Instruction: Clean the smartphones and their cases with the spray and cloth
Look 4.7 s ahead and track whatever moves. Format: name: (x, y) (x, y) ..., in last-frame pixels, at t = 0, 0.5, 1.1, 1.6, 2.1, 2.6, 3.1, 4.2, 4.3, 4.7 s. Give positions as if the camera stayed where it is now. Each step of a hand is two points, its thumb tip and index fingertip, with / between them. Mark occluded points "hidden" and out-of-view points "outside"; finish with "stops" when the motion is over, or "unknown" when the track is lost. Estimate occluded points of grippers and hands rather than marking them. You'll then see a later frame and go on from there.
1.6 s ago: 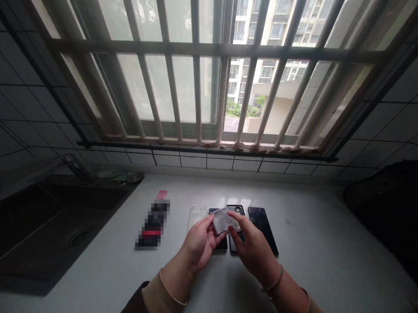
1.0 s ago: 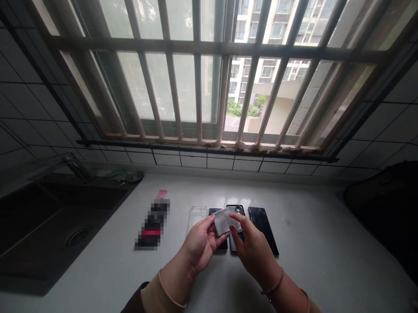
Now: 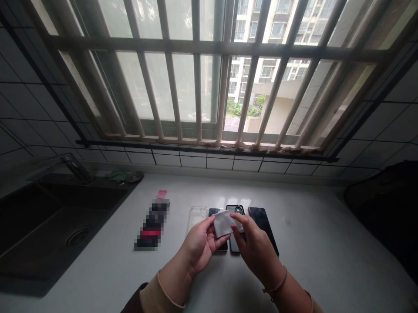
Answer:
grey cleaning cloth: (223, 223) (222, 225) (221, 225) (222, 225) (222, 225) (229, 227) (226, 236) (236, 216) (232, 220) (225, 219)
small spray bottle: (238, 225) (301, 202) (305, 209) stops
clear phone case: (197, 217) (197, 217) (197, 217) (197, 217) (197, 217) (198, 229) (195, 215) (221, 246) (224, 250) (227, 256)
left hand: (216, 216)/(222, 214) (218, 217)/(221, 216) (217, 217)/(220, 215) (217, 218)/(221, 215) (220, 218)/(223, 217) (192, 216)/(186, 217) (189, 205)/(190, 208) (213, 211)/(233, 217) (217, 214)/(239, 222) (220, 218)/(239, 221)
right hand: (236, 228)/(231, 217) (291, 200)/(297, 194) (294, 207)/(305, 205) (315, 204)/(332, 199) (230, 225)/(225, 223) (234, 222)/(232, 230) (232, 231)/(230, 237) (241, 222)/(236, 216) (237, 227)/(231, 218) (230, 232)/(221, 224)

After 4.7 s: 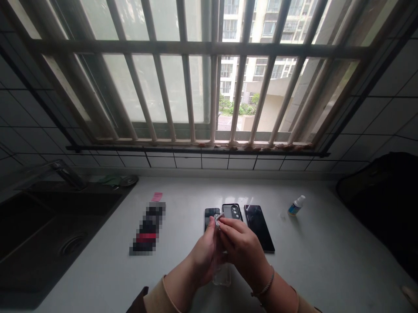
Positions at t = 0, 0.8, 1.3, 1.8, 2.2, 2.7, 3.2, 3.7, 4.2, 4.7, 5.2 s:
grey cleaning cloth: (219, 219) (206, 242) (212, 246) (219, 219) (208, 243) (234, 223) (213, 231) (233, 223) (223, 224) (218, 239) (219, 242)
clear phone case: (221, 256) (209, 235) (208, 230) (219, 247) (210, 232) (211, 233) (214, 239) (215, 238) (229, 242) (211, 227) (210, 230)
left hand: (215, 219)/(234, 220) (200, 208)/(217, 212) (198, 206)/(214, 211) (210, 214)/(230, 216) (202, 208)/(217, 210) (206, 210)/(217, 207) (204, 210)/(217, 208) (209, 212)/(214, 205) (223, 226)/(219, 211) (203, 207)/(202, 203) (204, 208)/(204, 208)
right hand: (224, 232)/(215, 224) (212, 252)/(200, 254) (218, 244)/(210, 247) (228, 229)/(220, 220) (213, 256)/(203, 254) (238, 217)/(230, 218) (219, 246)/(208, 240) (239, 219)/(231, 220) (227, 232)/(219, 225) (225, 235)/(221, 237) (224, 240)/(220, 246)

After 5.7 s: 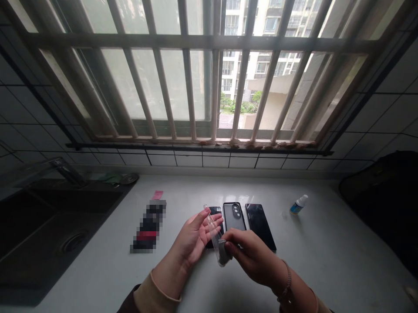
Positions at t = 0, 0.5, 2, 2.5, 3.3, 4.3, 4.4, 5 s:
grey cleaning cloth: (224, 251) (232, 230) (232, 224) (236, 224) (225, 239) (236, 218) (242, 210) (216, 235)
clear phone case: (216, 236) (218, 237) (225, 233) (225, 236) (215, 236) (216, 236) (222, 245) (213, 237)
left hand: (208, 209)/(210, 210) (208, 208)/(215, 205) (230, 236)/(222, 206) (236, 251)/(233, 211) (210, 209)/(208, 209) (202, 208)/(217, 206) (209, 212)/(224, 211) (202, 210)/(214, 206)
right hand: (225, 245)/(224, 254) (238, 223)/(232, 228) (238, 214)/(232, 217) (243, 214)/(235, 213) (232, 231)/(220, 232) (243, 211)/(238, 214) (247, 211)/(242, 211) (222, 245)/(212, 246)

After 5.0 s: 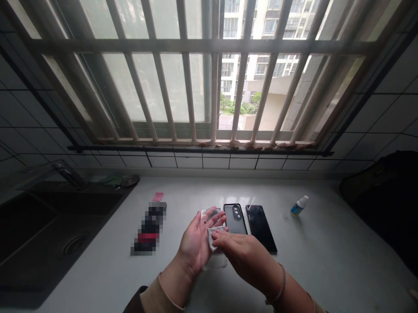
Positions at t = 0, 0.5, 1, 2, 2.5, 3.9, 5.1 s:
grey cleaning cloth: (216, 237) (220, 267) (232, 213) (221, 237) (226, 218) (222, 222) (226, 227)
clear phone case: (214, 238) (203, 230) (224, 253) (211, 236) (224, 251) (227, 245) (193, 220)
left hand: (203, 211)/(215, 207) (194, 207)/(207, 204) (218, 219)/(235, 218) (202, 210)/(215, 209) (216, 217)/(232, 219) (215, 215)/(222, 212) (201, 213)/(193, 209)
right hand: (223, 247)/(212, 248) (223, 257)/(215, 260) (240, 224)/(230, 212) (232, 236)/(222, 227) (237, 228)/(226, 216) (230, 236)/(219, 224) (235, 229)/(226, 222)

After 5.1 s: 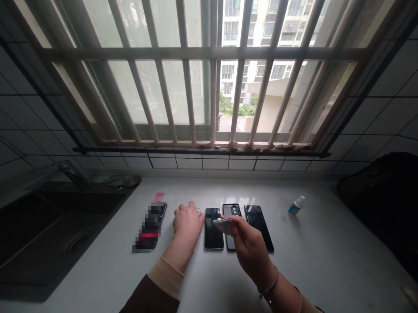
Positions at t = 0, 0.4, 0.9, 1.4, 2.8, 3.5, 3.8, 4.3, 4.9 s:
grey cleaning cloth: (223, 225) (223, 226) (232, 219) (234, 218) (232, 223) (240, 214) (228, 215) (216, 230) (247, 214)
clear phone case: (193, 219) (192, 219) (181, 222) stops
pink smartphone: (214, 230) (214, 230) (214, 225) (214, 224) (220, 222) (228, 234) (230, 243) (217, 223) (217, 227)
left hand: (200, 212)/(192, 209) (199, 208)/(191, 207) (217, 223)/(213, 219) (222, 232)/(213, 220) (233, 229)/(225, 216) (214, 214)/(237, 216) (219, 215)/(242, 215) (206, 208)/(228, 209) (207, 207)/(228, 212)
right hand: (232, 227)/(223, 220) (232, 227)/(223, 221) (242, 220)/(235, 214) (244, 220)/(237, 213) (242, 215)/(234, 213) (247, 211)/(241, 210) (235, 223)/(225, 213) (226, 240)/(208, 235) (250, 209)/(246, 205)

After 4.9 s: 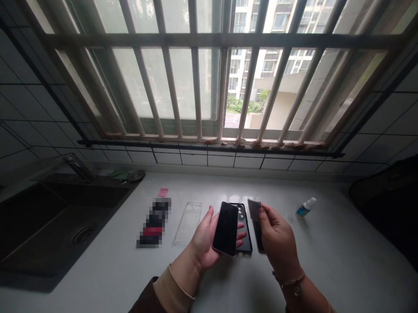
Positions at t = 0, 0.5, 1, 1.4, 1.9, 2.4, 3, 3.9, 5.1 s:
grey cleaning cloth: (255, 214) (226, 222) (230, 229) (236, 212) (216, 250) (240, 226) (245, 211) (217, 256) (213, 245)
pink smartphone: (226, 228) (223, 223) (215, 217) (234, 243) (213, 219) (217, 223) (231, 249) (212, 225) (211, 226)
left hand: (213, 205)/(234, 211) (208, 202)/(231, 205) (204, 200)/(222, 202) (223, 211)/(243, 214) (208, 204)/(219, 208) (203, 201)/(215, 199) (224, 212)/(247, 226) (200, 201)/(219, 205) (201, 199)/(215, 204)
right hand: (258, 210)/(254, 204) (234, 235)/(218, 227) (243, 226)/(233, 218) (244, 223)/(235, 212) (228, 252)/(217, 250) (243, 218)/(234, 217) (250, 219)/(243, 208) (228, 260)/(214, 264) (226, 255)/(209, 251)

